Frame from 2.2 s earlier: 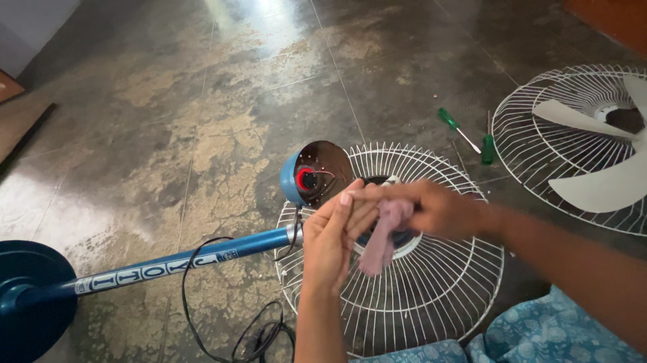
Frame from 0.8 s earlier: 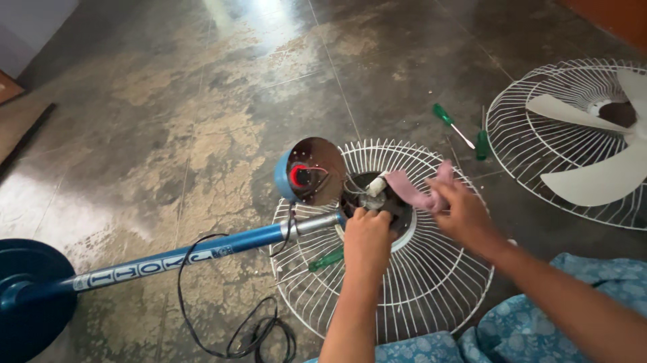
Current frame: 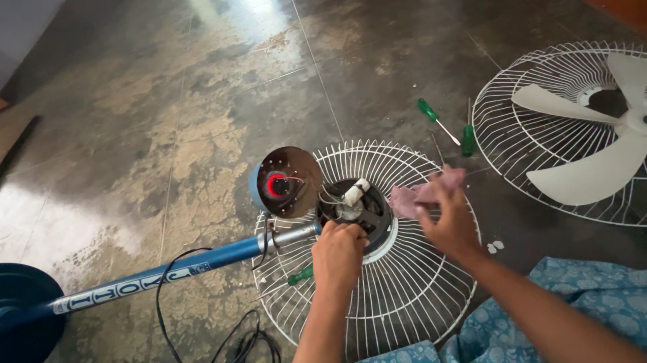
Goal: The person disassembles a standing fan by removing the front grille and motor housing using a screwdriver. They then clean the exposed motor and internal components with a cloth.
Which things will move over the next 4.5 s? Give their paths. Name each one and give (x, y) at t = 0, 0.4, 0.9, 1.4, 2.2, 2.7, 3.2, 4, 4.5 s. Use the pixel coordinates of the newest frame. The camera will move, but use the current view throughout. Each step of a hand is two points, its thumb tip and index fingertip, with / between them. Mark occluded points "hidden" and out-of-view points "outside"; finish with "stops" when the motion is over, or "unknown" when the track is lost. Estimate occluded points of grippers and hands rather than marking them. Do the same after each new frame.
pink cloth: (423, 194) (410, 201) stops
green-handled screwdriver: (297, 277) (297, 277) (290, 282) (308, 230) (274, 223) (290, 219) (298, 209) (306, 216) (299, 221)
left hand: (366, 241)/(362, 239) (289, 233)/(288, 227) (252, 255)/(246, 249) (300, 248)/(306, 215) (294, 220)/(277, 210) (310, 218)/(290, 220) (317, 209)/(296, 207) (326, 217)/(303, 213) (315, 223)/(300, 206)
right hand: (419, 209)/(433, 172) (356, 226)/(345, 208) (308, 281)/(303, 274) (312, 242)/(316, 207) (335, 251)/(363, 177) stops

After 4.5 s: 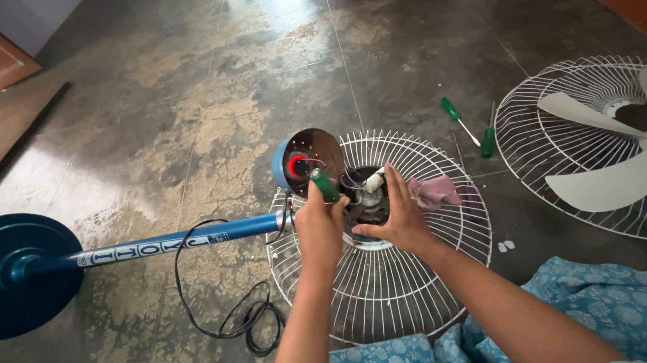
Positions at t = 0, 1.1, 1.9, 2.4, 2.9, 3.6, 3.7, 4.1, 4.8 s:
green-handled screwdriver: (330, 192) (327, 198) (332, 198) (336, 182) (331, 196) hidden hidden hidden (347, 197)
left hand: (342, 198)/(329, 180) (338, 207)/(336, 197) (342, 205)/(340, 196) (348, 194)/(336, 194) (340, 203)/(339, 196) (351, 207)/(348, 197) (352, 205)/(350, 198) (347, 210)/(350, 199) (359, 228)/(336, 203)
right hand: (356, 235)/(392, 165) (355, 233)/(390, 163) (356, 232)/(391, 163) (356, 233)/(390, 164) (356, 233)/(389, 164) (338, 164)/(347, 196) (340, 159)/(361, 191) (333, 154)/(337, 179) (345, 138)/(353, 173)

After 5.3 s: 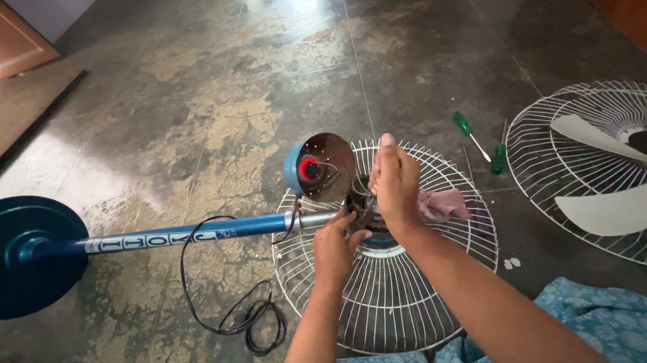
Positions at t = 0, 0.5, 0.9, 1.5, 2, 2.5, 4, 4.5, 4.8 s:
green-handled screwdriver: (371, 202) (380, 202) (380, 201) (371, 202) (367, 208) (367, 210) hidden (378, 222) (374, 214)
left hand: (371, 233)/(351, 211) (369, 233)/(358, 215) (371, 230)/(354, 212) (371, 230)/(356, 213) (355, 224)/(363, 213) (357, 225)/(359, 218) (371, 227)/(367, 221) (373, 239)/(352, 208) (374, 236)/(344, 199)
right hand: (389, 138)/(382, 170) (406, 141)/(399, 177) (404, 141)/(399, 175) (384, 144)/(385, 176) (376, 147)/(379, 180) (368, 154)/(374, 187) (391, 223)/(394, 212) (406, 225)/(405, 214) (400, 212)/(397, 200)

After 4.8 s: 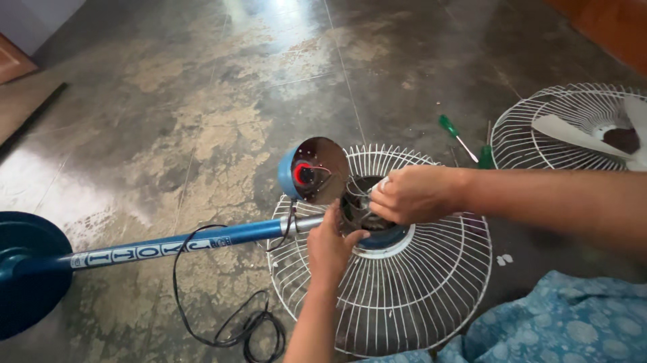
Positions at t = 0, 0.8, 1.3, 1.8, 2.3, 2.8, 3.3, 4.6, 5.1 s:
green-handled screwdriver: (368, 214) (363, 216) (378, 214) (393, 212) (408, 209) (424, 213) (423, 213) hidden (414, 205)
left hand: (367, 236)/(337, 200) (366, 239)/(332, 192) (366, 238)/(339, 200) (364, 241)/(337, 206) (368, 241)/(346, 211) (406, 238)/(389, 217) (400, 233)/(392, 216) (388, 233)/(388, 223) (396, 243)/(381, 219)
right hand: (393, 210)/(390, 199) (399, 213)/(397, 208) (387, 212)/(390, 205) (383, 222)/(387, 215) (441, 213)/(413, 200) (460, 214)/(435, 202) (454, 214)/(447, 206) (408, 236)/(413, 232) (430, 212)/(422, 200)

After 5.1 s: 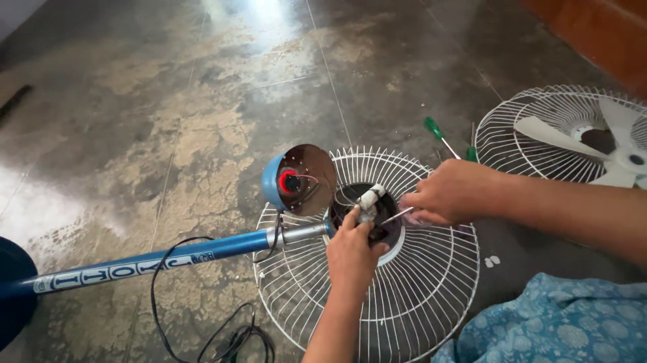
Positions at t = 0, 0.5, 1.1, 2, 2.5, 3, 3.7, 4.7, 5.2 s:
pink cloth: (410, 211) (410, 211) (410, 211) (410, 211) (410, 211) (410, 211) (414, 204) (390, 218) (387, 221)
green-handled screwdriver: (402, 213) (413, 219) (408, 221) (412, 191) (414, 175) (437, 201) (442, 205) (394, 232) (397, 233)
left hand: (385, 252)/(370, 226) (383, 249)/(370, 228) (382, 248)/(370, 227) (385, 248)/(375, 238) (385, 248)/(375, 242) (387, 242)/(375, 231) (399, 220)/(382, 197) (377, 224)/(376, 221) (374, 228)/(375, 222)
right hand: (419, 220)/(411, 207) (433, 219)/(435, 211) (424, 222)/(442, 215) (416, 224)/(423, 222) (409, 215)/(418, 200) (439, 212)/(427, 196) (424, 211)/(425, 202) (421, 277)/(399, 236) (424, 278)/(403, 237)

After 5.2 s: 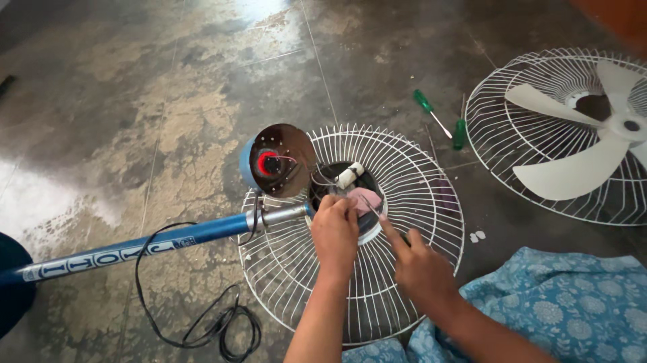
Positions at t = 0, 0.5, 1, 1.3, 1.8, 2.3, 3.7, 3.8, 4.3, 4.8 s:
pink cloth: (363, 200) (361, 198) (324, 213) (360, 194) (362, 202) (365, 197) (364, 203) stops
green-handled screwdriver: (376, 212) (394, 218) (418, 226) (401, 218) (379, 215) (379, 208) (373, 210) (373, 222) (378, 214) (369, 228)
left hand: (352, 207)/(353, 201) (348, 203)/(348, 200) (314, 198)/(321, 197) (353, 210)/(355, 210) (358, 218)/(359, 219) (365, 216)/(358, 211) (353, 218)/(347, 213) (353, 219)/(348, 220) (353, 219)/(345, 219) (352, 226)/(348, 223)
right hand: (403, 255)/(381, 215) (412, 248)/(400, 215) (416, 233)/(407, 203) (407, 239)/(399, 205) (397, 250)/(380, 217) (401, 245)/(382, 212) (396, 245)/(375, 213) (397, 251)/(377, 221) (407, 248)/(383, 216) (391, 266)/(376, 233)

